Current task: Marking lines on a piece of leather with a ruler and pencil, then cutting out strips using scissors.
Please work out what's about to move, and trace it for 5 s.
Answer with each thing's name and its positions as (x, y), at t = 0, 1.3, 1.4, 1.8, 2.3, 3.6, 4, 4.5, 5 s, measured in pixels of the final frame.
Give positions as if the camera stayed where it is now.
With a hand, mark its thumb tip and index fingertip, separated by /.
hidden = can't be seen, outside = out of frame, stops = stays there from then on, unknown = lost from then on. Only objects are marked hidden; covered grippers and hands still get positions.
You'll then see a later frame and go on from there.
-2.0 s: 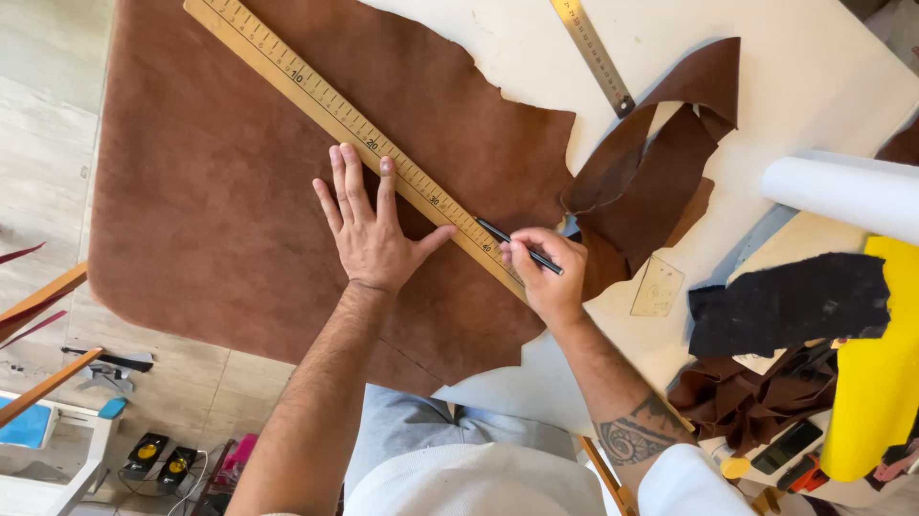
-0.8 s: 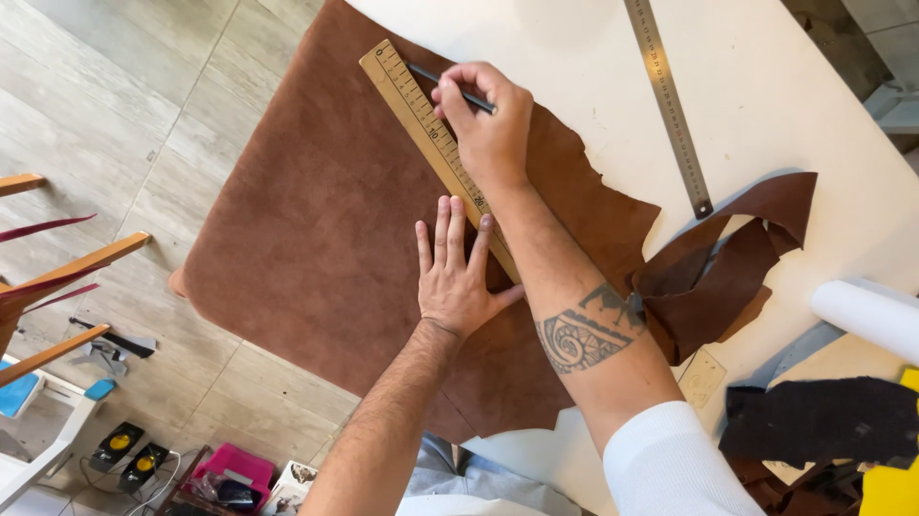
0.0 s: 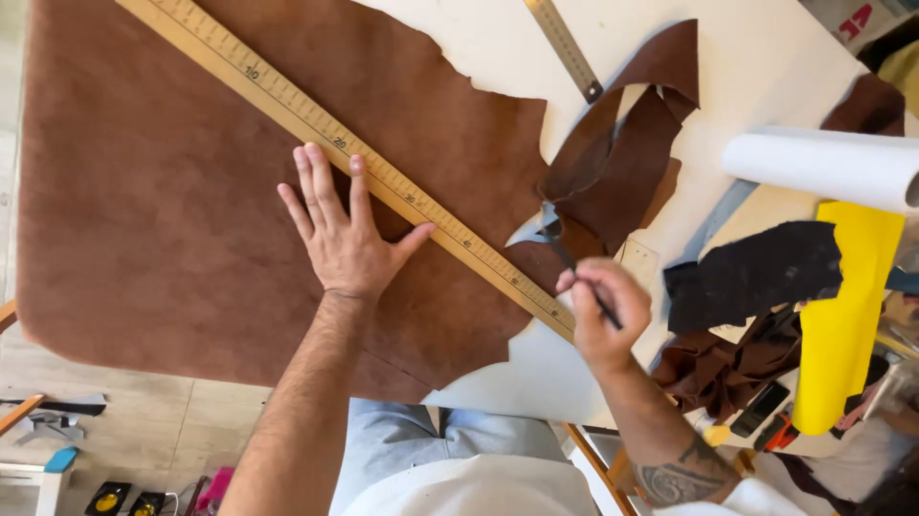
long wooden ruler: (424, 212) (442, 224) (438, 221) (426, 214) (401, 194) (364, 176) (296, 141) (287, 135) (279, 138)
black pencil: (584, 284) (479, 312) (475, 309) (419, 267) (281, 123) (395, 176) outside outside outside
left hand: (440, 222)/(356, 151) (439, 221)/(360, 150) (426, 210)/(362, 152) (360, 177)/(344, 141) (341, 183)/(353, 183) (312, 181)/(325, 138) (262, 152)/(275, 132) (255, 146)/(271, 126) (254, 146)/(270, 126)
right hand: (580, 277)/(579, 272) (473, 305)/(474, 307) (470, 305)/(470, 306) (414, 265)/(416, 265) (322, 198)/(324, 191) (364, 175)/(387, 181) outside outside outside

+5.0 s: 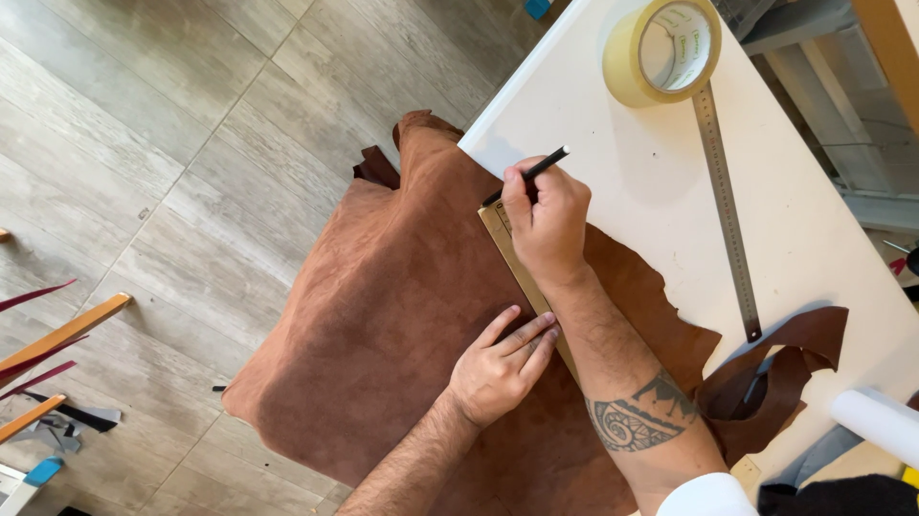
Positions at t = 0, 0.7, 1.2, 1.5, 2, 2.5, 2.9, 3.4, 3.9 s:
long wooden ruler: (560, 344) (592, 388) (749, 287) (772, 371) (792, 461) stops
black pencil: (526, 176) (660, 450) (811, 484) (818, 416) outside (663, 500) (656, 493) (664, 489) (666, 483)
left hand: (537, 343)/(554, 331) (562, 366)/(570, 350) (562, 363)/(534, 369) (551, 354)/(529, 362) (549, 350)/(523, 359) (536, 338)/(519, 354) stops
right hand: (513, 172)/(512, 178) (589, 449)/(634, 446) (740, 447)/(777, 472) (764, 384)/(794, 410) outside/(703, 496) (646, 475)/(650, 477) (641, 467)/(642, 473) (650, 465)/(649, 469) (656, 458)/(657, 461)

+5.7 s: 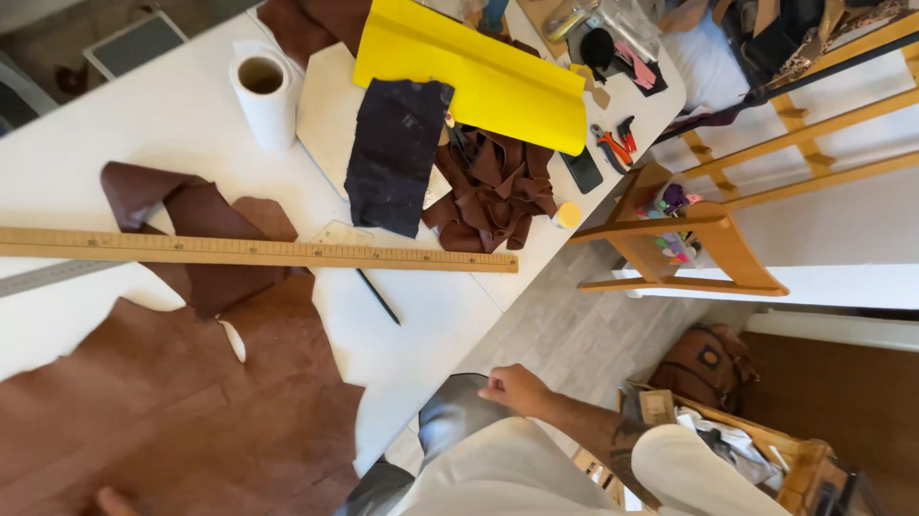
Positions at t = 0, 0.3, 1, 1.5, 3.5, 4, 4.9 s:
right hand: (480, 394)/(492, 391) (505, 376)/(513, 377) (427, 285)/(410, 250) (311, 496)/(251, 489) outside outside outside

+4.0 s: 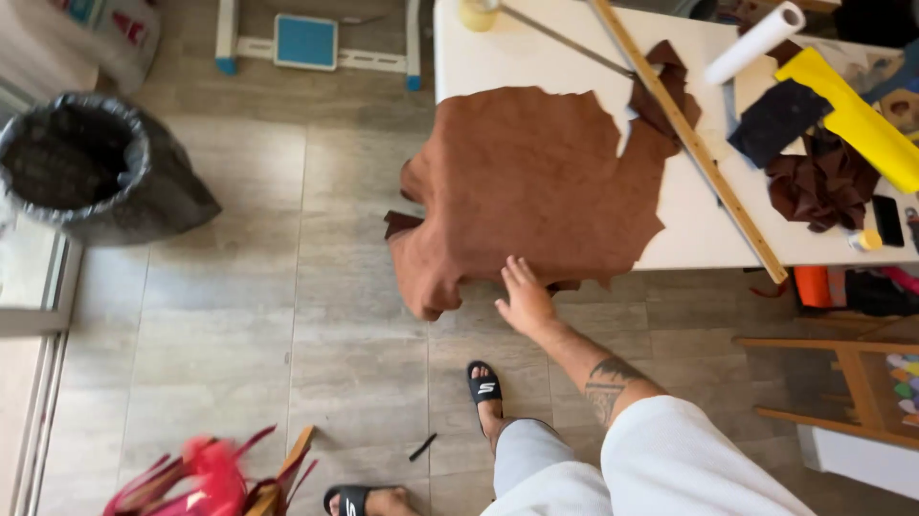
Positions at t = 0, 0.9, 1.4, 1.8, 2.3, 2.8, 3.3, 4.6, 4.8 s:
large brown leather hide: (524, 186) (524, 186) (541, 195) (545, 195) (539, 200) (546, 203) (543, 203) (496, 208) (503, 201)
red-handled scissors: hidden (527, 238) (552, 254) (598, 255) (551, 215) (566, 212) (643, 197) (510, 173) (474, 95)
left hand: (352, 436)/(338, 425) (504, 268)/(492, 260) (512, 265)/(501, 224) (463, 246)/(485, 235) (477, 121)/(493, 91) (513, 109)/(516, 103) (581, 94)/(578, 88) (586, 94)/(606, 78) (583, 96)/(591, 98)
right hand: (499, 299)/(506, 267) (540, 233)/(528, 229) (579, 262)/(573, 242) (573, 262)/(597, 258) (541, 228)/(571, 226) (551, 220)/(580, 223) (627, 211)/(656, 207) (489, 151)/(497, 167) (467, 68)/(468, 99)

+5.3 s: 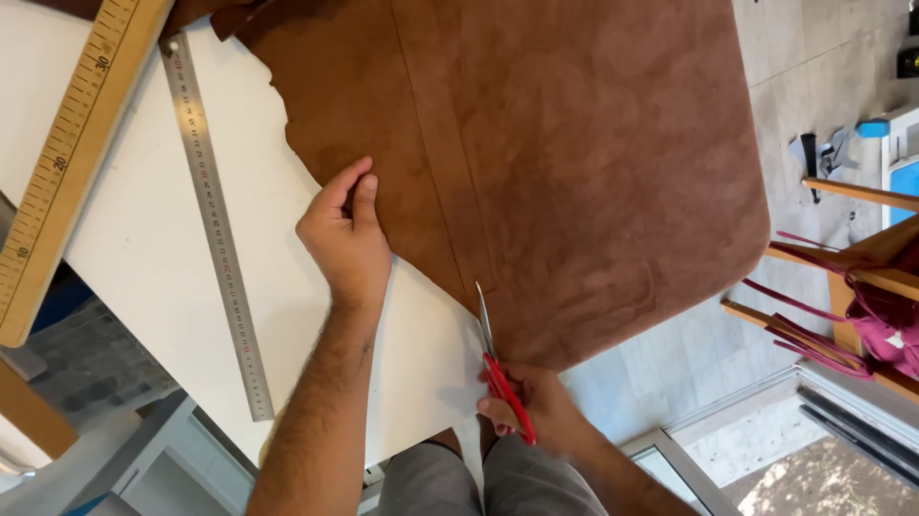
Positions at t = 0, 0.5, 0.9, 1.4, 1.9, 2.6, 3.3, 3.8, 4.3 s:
large brown leather hide: (531, 158) (523, 151) (532, 178) (531, 187) (532, 181) (531, 179) stops
red-handled scissors: (494, 365) (488, 343) (490, 351) (484, 340) (482, 339) (482, 329) (480, 330) (479, 314) (478, 313)
left hand: (364, 178)/(367, 160) (433, 246)/(343, 199) (453, 277)/(393, 220) (455, 277)/(393, 222) (454, 277)/(397, 223) (457, 277)/(397, 226) (457, 277)/(403, 228) stops
right hand: (478, 402)/(480, 389) (470, 374)/(475, 373) (473, 387)/(475, 375) (464, 379)/(470, 374) (461, 372)/(475, 374) (464, 367)/(472, 372) (467, 365)/(471, 366) (461, 355)/(469, 359) (462, 349)/(469, 356)

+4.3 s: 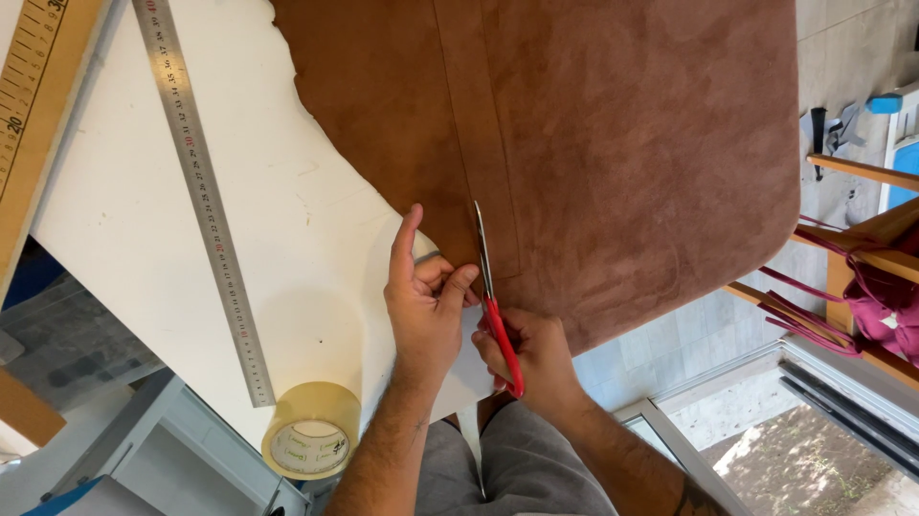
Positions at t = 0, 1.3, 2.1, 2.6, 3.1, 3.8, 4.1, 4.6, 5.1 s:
large brown leather hide: (549, 155) (548, 148) (549, 138) (547, 131) (548, 135) (543, 127) stops
red-handled scissors: (491, 301) (489, 277) (489, 266) (488, 269) (485, 247) (482, 223) (481, 201) (478, 194) (474, 164)
left hand: (472, 263)/(414, 209) (470, 251)/(401, 191) (439, 217)/(373, 150) (443, 216)/(392, 155) (440, 231)/(404, 181) (444, 225)/(398, 166) (446, 226)/(401, 167) (446, 230)/(404, 176) (437, 232)/(401, 180)
right hand: (474, 339)/(481, 346) (475, 320)/(480, 326) (471, 310)/(484, 323) (469, 313)/(476, 319) (474, 293)/(480, 303) (473, 272)/(477, 280) (469, 256)/(474, 262) (466, 243)/(474, 258) (461, 211)/(469, 227)

